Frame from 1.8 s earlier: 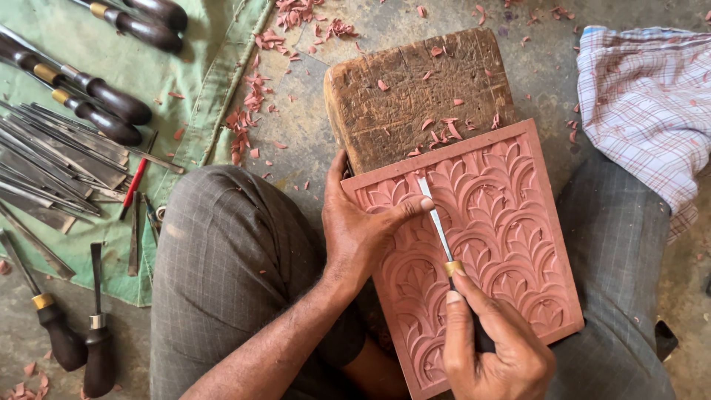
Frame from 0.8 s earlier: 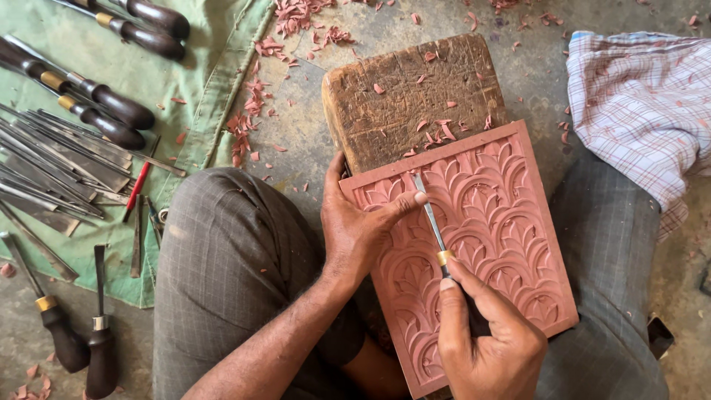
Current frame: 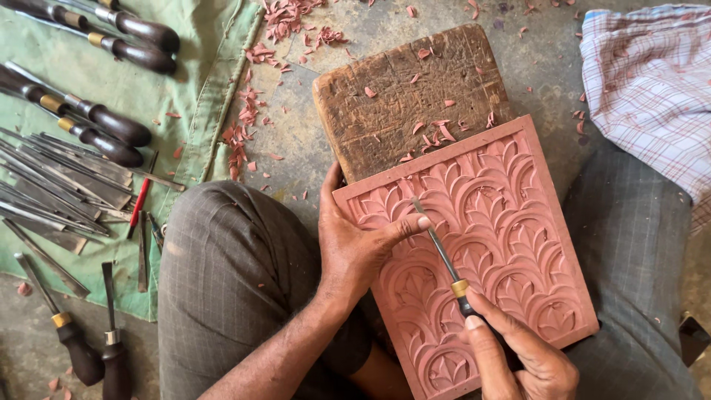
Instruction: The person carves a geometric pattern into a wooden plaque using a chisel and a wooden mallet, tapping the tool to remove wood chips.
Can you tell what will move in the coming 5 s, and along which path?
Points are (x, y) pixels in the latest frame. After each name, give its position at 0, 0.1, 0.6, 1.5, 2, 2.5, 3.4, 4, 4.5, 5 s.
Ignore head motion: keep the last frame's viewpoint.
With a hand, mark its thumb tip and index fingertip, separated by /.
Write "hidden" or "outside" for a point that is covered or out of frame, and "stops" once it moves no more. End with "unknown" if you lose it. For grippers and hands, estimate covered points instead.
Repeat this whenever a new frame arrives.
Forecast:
dark-handled chisel with brass ferrule: (460, 288) (460, 286) (460, 285) (457, 276) (467, 280) (452, 261) (466, 267) (514, 249) (456, 281) (449, 280)
left hand: (426, 220)/(348, 156) (426, 219)/(349, 156) (423, 218)/(348, 156) (420, 210)/(350, 157) (426, 215)/(351, 156) (416, 203)/(348, 158) (423, 206)/(348, 157) (425, 210)/(307, 150) (422, 214)/(327, 153) (425, 213)/(344, 148)
right hand: (473, 324)/(477, 293) (472, 322)/(476, 292) (473, 320)/(476, 293) (471, 311)/(470, 282) (487, 317)/(484, 284) (472, 295)/(474, 263) (482, 294)/(481, 261) (515, 290)/(520, 252) (460, 309)/(469, 282) (452, 308)/(458, 279)

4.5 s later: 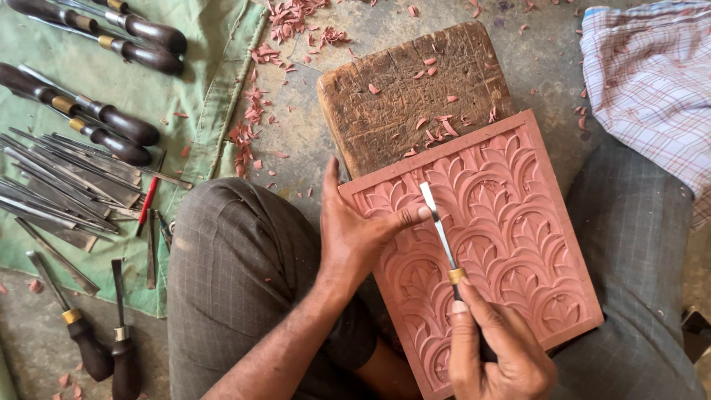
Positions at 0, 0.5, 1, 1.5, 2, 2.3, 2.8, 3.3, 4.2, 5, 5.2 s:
dark-handled chisel with brass ferrule: (457, 276) (449, 274) (447, 275) (448, 276) (448, 274) (449, 274) (447, 269) (431, 255) (440, 271) (476, 261) (464, 275)
left hand: (423, 211)/(329, 152) (425, 209)/(345, 147) (423, 209)/(346, 147) (422, 209)/(344, 149) (423, 208)/(344, 150) (421, 207)/(345, 150) (417, 203)/(345, 150) (402, 189)/(345, 153) (424, 215)/(334, 141) (426, 215)/(328, 148) (429, 216)/(332, 151)
right hand: (460, 303)/(469, 276) (452, 302)/(458, 273) (452, 304)/(459, 277) (453, 304)/(460, 279) (453, 302)/(460, 278) (452, 300)/(460, 275) (451, 296)/(456, 270) (439, 281)/(446, 251) (451, 301)/(457, 274) (488, 305)/(495, 271) (478, 315)/(478, 281)

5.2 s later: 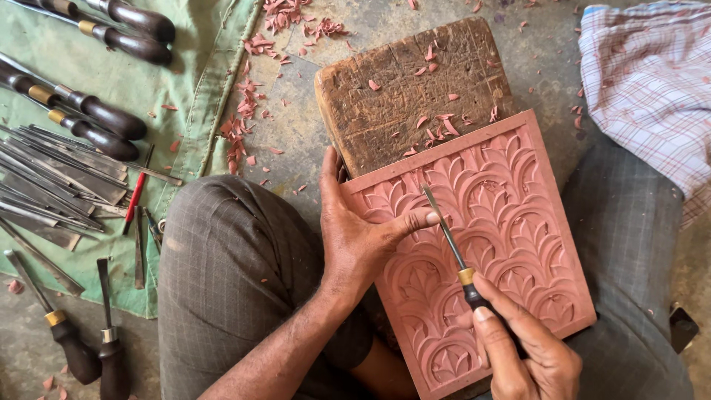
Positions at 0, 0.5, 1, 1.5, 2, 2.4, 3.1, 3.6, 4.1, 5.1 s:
dark-handled chisel with brass ferrule: (467, 277) (468, 276) (466, 270) (499, 254) (468, 269) (465, 255) (473, 260) (472, 258) (466, 253) (478, 263)
left hand: (434, 218)/(333, 150) (433, 216)/(337, 149) (432, 210)/(340, 149) stops
right hand: (480, 317)/(481, 282) (491, 313)/(483, 277) (491, 303)/(483, 272) (502, 297)/(506, 261) (490, 303)/(486, 269) (493, 290)/(492, 255) (498, 288)/(490, 256) (500, 290)/(493, 258) (492, 284)/(489, 249) (507, 290)/(496, 261)

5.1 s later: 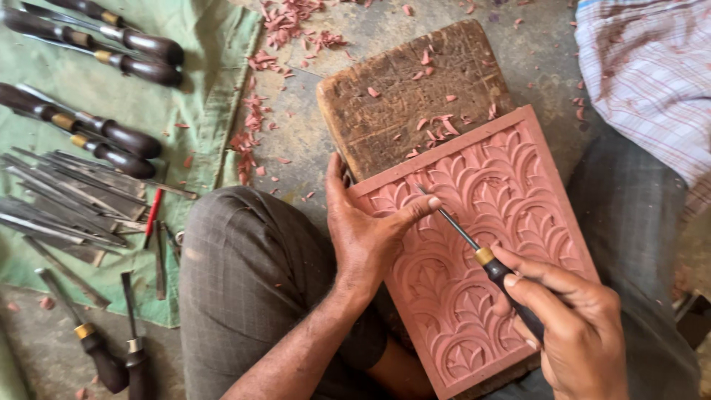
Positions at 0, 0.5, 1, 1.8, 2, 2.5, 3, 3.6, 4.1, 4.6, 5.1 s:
dark-handled chisel with brass ferrule: (484, 257) (475, 246) (474, 252) (489, 251) (487, 250) (477, 241) (481, 246) (499, 239) (460, 264) (451, 266) (451, 261)
right hand: (513, 282)/(502, 254) (503, 272)/(494, 245) (505, 281)/(500, 248) (523, 273)/(509, 249) (522, 271)/(510, 247) (513, 267)/(505, 235) (511, 269)/(500, 242) (515, 275)/(513, 237) (471, 293)/(474, 260) (460, 295)/(456, 258) (461, 286)/(457, 254)

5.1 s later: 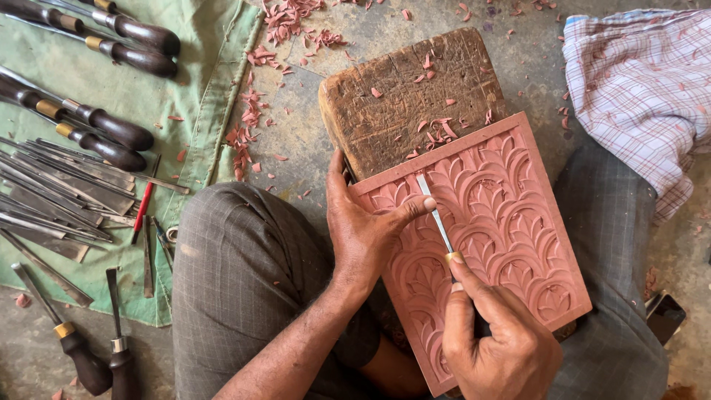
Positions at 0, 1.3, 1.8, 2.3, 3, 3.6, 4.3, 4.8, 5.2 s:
dark-handled chisel with brass ferrule: (453, 259) (446, 251) (485, 284) (457, 291) (400, 103) (400, 142) (408, 175) (390, 135) (458, 125)
left hand: (432, 202)/(341, 148) (384, 180)/(336, 151) (417, 278)/(439, 236) (412, 321)/(414, 310) (426, 166)/(420, 150) (427, 171)/(429, 158) (426, 184)/(432, 180) (431, 172)/(431, 164) (444, 165)/(447, 149)
right hand: (463, 284)/(460, 253) (458, 276)/(460, 242) (506, 317)/(512, 282) (571, 253)/(610, 203) (499, 181)/(478, 178) (591, 118)/(584, 109) (332, 123)/(348, 144) (626, 69)/(576, 123) (678, 99)/(640, 132)

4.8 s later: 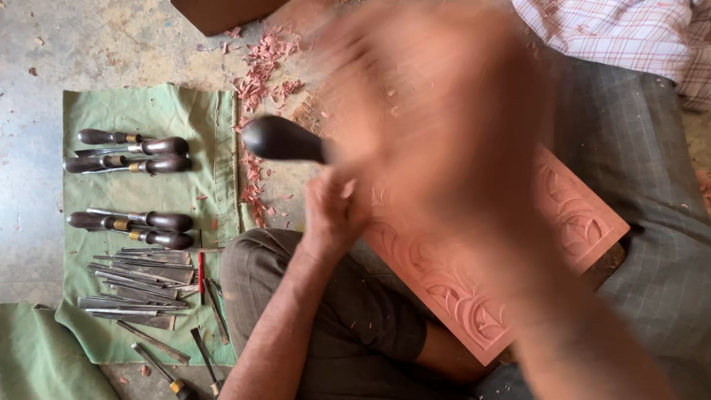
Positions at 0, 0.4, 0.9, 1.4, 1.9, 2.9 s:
dark-handled chisel with brass ferrule: (317, 150) (375, 115) (392, 121) (324, 166) (342, 177) hidden
left hand: (370, 165)/(367, 158) (380, 154)/(377, 139) (389, 154)/(382, 139) (358, 175)/(351, 163) (365, 183)/(358, 175) (402, 233)/(401, 220)
right hand: (321, 44)/(362, 89) outside/(516, 45) (330, 2)/(343, 43) (382, 5)/(402, 53) (166, 164)/(190, 153) (414, 298)/(429, 257)

